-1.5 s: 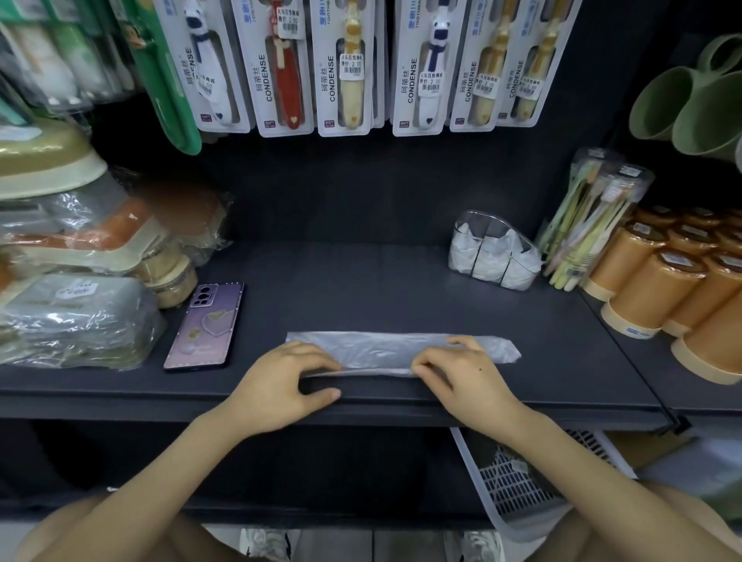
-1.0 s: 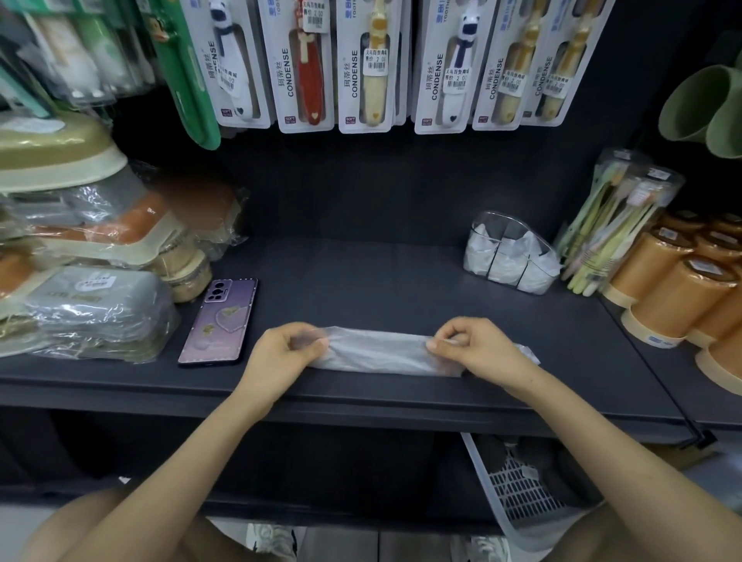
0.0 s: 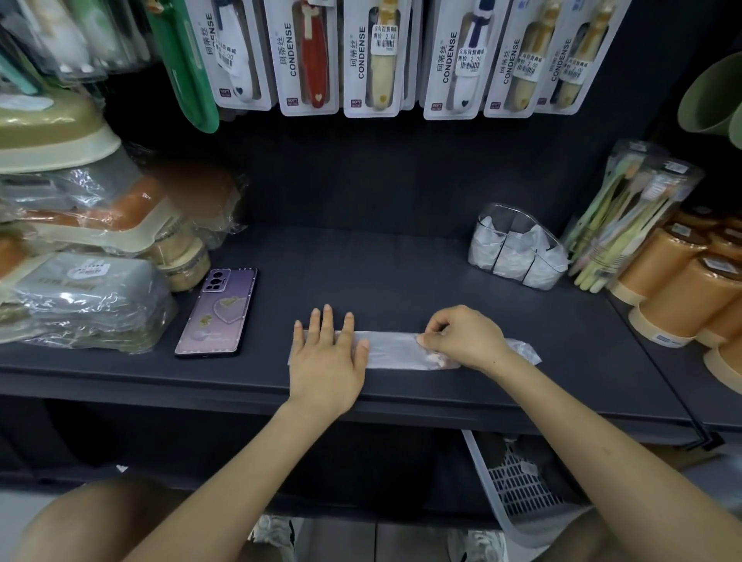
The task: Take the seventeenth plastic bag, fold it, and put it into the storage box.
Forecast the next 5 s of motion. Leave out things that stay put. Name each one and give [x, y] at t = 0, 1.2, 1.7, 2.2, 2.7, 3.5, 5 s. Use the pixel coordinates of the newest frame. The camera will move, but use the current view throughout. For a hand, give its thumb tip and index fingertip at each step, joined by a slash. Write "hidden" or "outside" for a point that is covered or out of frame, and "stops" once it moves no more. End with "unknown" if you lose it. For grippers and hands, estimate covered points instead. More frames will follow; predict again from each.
translucent white plastic bag: [403, 351] [422, 364] [408, 346] [382, 303] [370, 319] [368, 341] [387, 361]
left hand: [364, 333]/[347, 305] [416, 361]/[412, 348] [468, 398]/[438, 367] [409, 324]/[400, 340] [391, 323]/[389, 319] [330, 307]/[324, 287] [380, 353]/[383, 315]
right hand: [417, 334]/[427, 345] [491, 371]/[498, 380] [473, 336]/[467, 333] [428, 321]/[423, 319] [403, 331]/[405, 342] [394, 349]/[400, 333] [403, 388]/[399, 336]

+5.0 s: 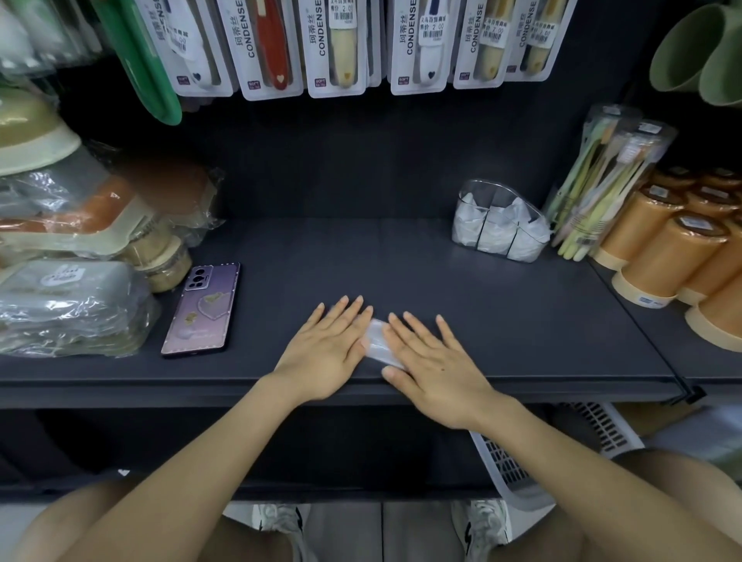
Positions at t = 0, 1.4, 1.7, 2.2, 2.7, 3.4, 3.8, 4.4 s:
translucent white plastic bag: [376, 343] [398, 319] [397, 321] [401, 331] [439, 302] [518, 259] [528, 258] [444, 273]
clear plastic storage box: [500, 222] [500, 222] [500, 222] [500, 222] [500, 222] [500, 219] [496, 232] [473, 274]
left hand: [367, 336]/[370, 299] [393, 318]/[398, 310] [392, 320]/[395, 310] [395, 303]/[399, 319] [429, 312]/[425, 298] [479, 231]/[455, 181] [479, 254]/[466, 198] [455, 312]/[438, 235]
right hand: [392, 368]/[386, 318] [427, 274]/[426, 264] [410, 316]/[403, 302] [422, 299]/[410, 298] [451, 296]/[453, 303] [530, 252]/[535, 260] [544, 251]/[543, 260] [474, 249]/[471, 270]

